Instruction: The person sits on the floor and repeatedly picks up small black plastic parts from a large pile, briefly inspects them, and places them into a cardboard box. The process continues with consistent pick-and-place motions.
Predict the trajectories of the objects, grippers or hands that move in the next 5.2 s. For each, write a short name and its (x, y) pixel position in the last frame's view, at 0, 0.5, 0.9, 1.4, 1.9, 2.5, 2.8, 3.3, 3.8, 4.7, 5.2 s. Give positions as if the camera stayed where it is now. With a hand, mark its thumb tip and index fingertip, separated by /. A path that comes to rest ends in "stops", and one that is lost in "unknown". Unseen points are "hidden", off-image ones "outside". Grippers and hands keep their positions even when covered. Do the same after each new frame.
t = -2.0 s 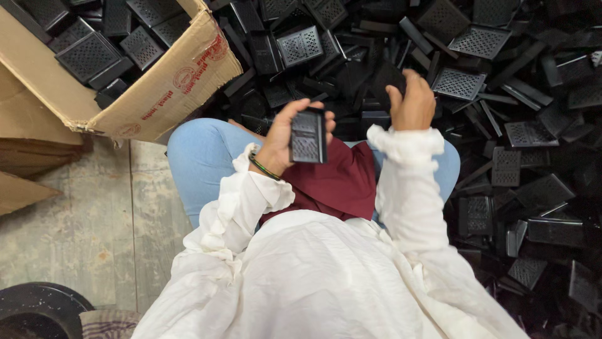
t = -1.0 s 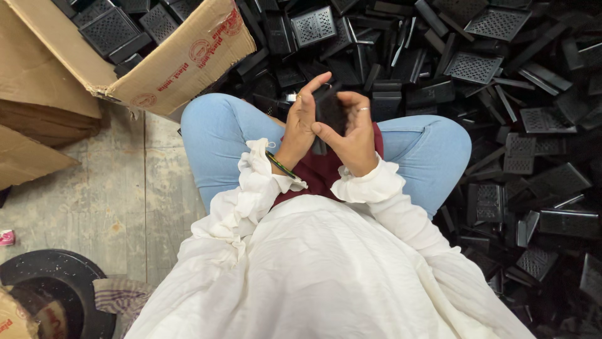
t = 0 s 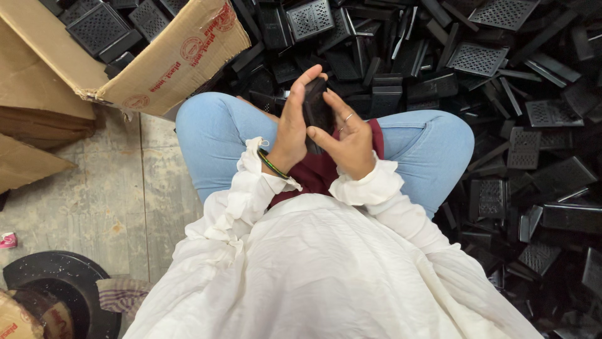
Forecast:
black plastic case tray: (315, 113) (314, 95) (313, 89) hidden hidden hidden hidden hidden hidden hidden hidden
black perforated plastic lid: (320, 108) (317, 91) (314, 85) hidden hidden hidden hidden hidden hidden hidden hidden
black plastic case tray: (309, 19) (309, 19) (309, 19) (309, 19) (308, 20) (270, 86) (305, 91) (309, 105) (298, 106) hidden hidden
black perforated plastic lid: hidden hidden hidden hidden hidden hidden (334, 80) (314, 101) (301, 104) hidden hidden
black plastic case tray: hidden hidden hidden hidden (410, 46) (407, 52) (407, 52) (407, 52) (407, 52) (414, 55) (280, 74)
left hand: (294, 89)/(317, 72) (300, 78)/(312, 61) (316, 112)/(311, 90) outside (323, 39)/outside (233, 57)/(262, 55) (281, 59)/(305, 54) (308, 95)/(306, 81) (292, 87)/(294, 74) (302, 85)/(305, 83) (272, 56)/(265, 37)
right hand: (311, 133)/(324, 95) (337, 108)/(326, 96) (329, 106)/(324, 96) (381, 49)/(400, 41) (408, 70)/(437, 38) (397, 73)/(421, 38) (328, 107)/(338, 79) (308, 132)/(319, 97) (323, 117)/(314, 108) (391, 65)/(395, 57) (319, 67)/(332, 50)

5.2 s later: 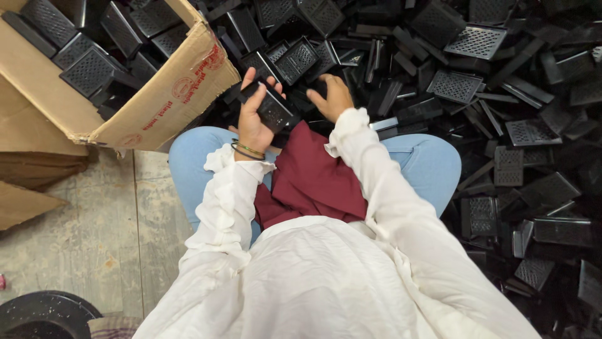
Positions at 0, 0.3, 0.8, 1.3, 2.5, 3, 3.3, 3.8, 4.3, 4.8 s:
black plastic case tray: (270, 107) (270, 125) (299, 141) (294, 134) hidden hidden hidden hidden hidden hidden
black perforated plastic lid: hidden (331, 89) (315, 107) (300, 124) hidden hidden hidden hidden hidden hidden
black plastic case tray: (296, 60) (296, 60) (296, 60) (296, 60) (296, 60) (301, 56) (283, 65) (283, 126) (289, 136) (293, 137)
black perforated plastic lid: hidden hidden hidden hidden hidden (375, 103) (368, 89) (338, 91) (307, 125) (298, 129)
left hand: (261, 88)/(255, 71) (260, 96)/(262, 93) (295, 102)/(307, 102) (259, 100)/(295, 86) (251, 45)/(253, 45) (307, 65)/(294, 35) (295, 70)/(281, 47) (271, 99)/(279, 81) (258, 106)/(288, 95) (262, 113)/(287, 101)
right hand: (308, 95)/(319, 79) (335, 95)/(333, 84) (306, 129)/(325, 97) (295, 152)/(305, 121) (372, 102)/(392, 89) (368, 114)/(392, 88) (361, 105)/(385, 83) (358, 108)/(372, 91) (303, 151)/(314, 121) (299, 161)/(306, 128)

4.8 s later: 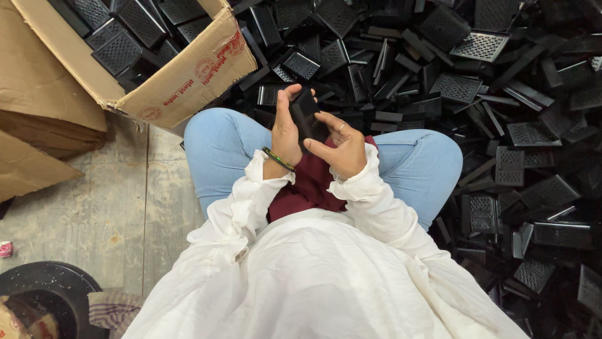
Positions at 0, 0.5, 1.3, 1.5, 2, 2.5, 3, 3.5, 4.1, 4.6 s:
black plastic case tray: (304, 118) (302, 122) (301, 122) (298, 117) (179, 13) hidden hidden hidden hidden hidden
black perforated plastic lid: (309, 115) (305, 119) (303, 121) (300, 115) (180, 13) hidden hidden hidden hidden hidden
black plastic case tray: (301, 65) (301, 65) (301, 65) (301, 65) (300, 63) (282, 95) (283, 90) (294, 111) (288, 81) (289, 85)
black perforated plastic lid: hidden hidden hidden hidden hidden hidden hidden (320, 81) (297, 82) (295, 87)
left hand: (277, 96)/(300, 88) (269, 101)/(294, 92) (306, 111)/(297, 96) (295, 104)/(292, 83) (137, 0)/outside (283, 77)/(282, 73) (277, 61)/(278, 61) (305, 75)/(312, 75) (262, 58)/(298, 54) (291, 66)/(298, 55)
right hand: (308, 145)/(316, 115) (308, 150)/(313, 119) (306, 149)/(310, 122) (323, 129)/(314, 116) (301, 75)/(307, 61) (293, 113)/(294, 109) (353, 79)/(368, 57) (337, 88)/(341, 81) (295, 107)/(306, 83) (307, 99)/(309, 84)

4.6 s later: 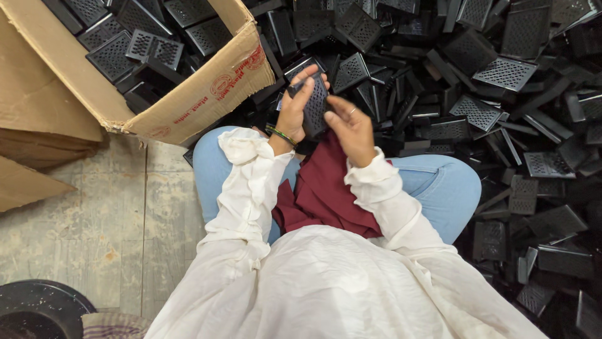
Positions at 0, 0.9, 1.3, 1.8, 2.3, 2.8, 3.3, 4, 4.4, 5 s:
black plastic case tray: (351, 72) (354, 70) (323, 115) (305, 126) (315, 126) (323, 116) (319, 120) (332, 111) (203, 14) hidden
black perforated plastic lid: hidden hidden hidden (334, 121) (333, 101) (329, 113) (322, 117) (334, 108) (205, 13) hidden
left hand: (311, 82)/(317, 69) (295, 83)/(316, 96) (310, 84)/(324, 90) (310, 87)/(316, 95) (315, 92)/(322, 85) (287, 85)/(323, 78) (327, 108)/(323, 90) (331, 141)/(328, 129) (246, 54)/(258, 55) (331, 58)/(328, 42)
right hand: (325, 117)/(327, 100) (336, 77)/(359, 57) (324, 133)/(331, 117) (349, 116)/(349, 105) (328, 117)/(339, 95) (324, 138)/(335, 114) (318, 147)/(326, 122) (349, 127)/(347, 116) (356, 90)/(369, 78) (371, 121)/(369, 114)

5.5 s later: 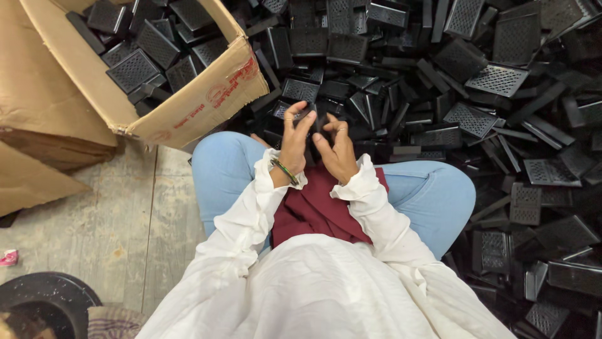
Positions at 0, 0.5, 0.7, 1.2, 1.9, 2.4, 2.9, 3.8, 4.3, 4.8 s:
black perforated plastic lid: (320, 127) (319, 127) (315, 127) (302, 130) hidden hidden hidden hidden hidden hidden
black plastic case tray: (300, 90) (300, 90) (300, 90) (300, 90) (297, 91) (288, 108) (290, 113) (312, 136) (315, 127) (304, 133)
black perforated plastic lid: hidden hidden hidden hidden hidden hidden (334, 100) (332, 110) (319, 125) (306, 131)
left hand: (308, 119)/(304, 108) (273, 101)/(301, 93) (285, 105)/(310, 97) (299, 111)/(300, 93) (240, 55)/(259, 58) (285, 79)/(293, 83) (291, 91)/(283, 81) (312, 100)/(320, 102) (296, 95)/(320, 92) (294, 110)/(305, 97)
right hand: (316, 136)/(325, 127) (313, 148)/(323, 122) (308, 149)/(319, 122) (320, 144)/(325, 120) (302, 102)/(304, 87) (306, 106)/(302, 101) (337, 101)/(342, 97) (323, 133)/(342, 105) (314, 150)/(324, 122) (327, 145)/(320, 133)

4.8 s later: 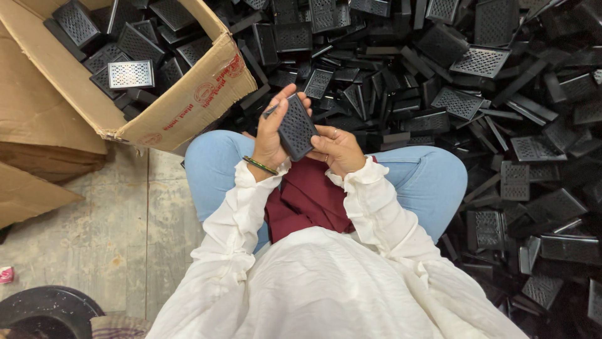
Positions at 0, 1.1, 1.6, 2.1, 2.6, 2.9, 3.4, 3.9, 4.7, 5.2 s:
black plastic case tray: hidden (286, 106) (282, 113) (286, 115) (309, 121) (296, 107) (307, 110) (309, 113) hidden hidden
black perforated plastic lid: hidden hidden hidden (364, 93) (320, 97) (318, 104) (308, 107) (310, 110) hidden hidden
black plastic case tray: hidden hidden hidden hidden hidden hidden hidden hidden (355, 90) (299, 120)
left hand: (284, 105)/(294, 91) (288, 97)/(288, 83) (272, 83)/(274, 84) (270, 81)/(280, 84) (324, 94)/(328, 88) (262, 75)/(303, 69) (312, 97)/(308, 80) (313, 113)/(311, 102) (303, 92)/(300, 86) (295, 93)/(307, 79)
right hand: (318, 138)/(311, 126) (337, 102)/(336, 93) (358, 106)/(370, 93) (356, 110)/(370, 91) (320, 121)/(331, 117) (312, 128)/(321, 98) (304, 139)/(312, 110) (327, 127)/(324, 113) (350, 97)/(354, 82) (300, 115)/(300, 115)

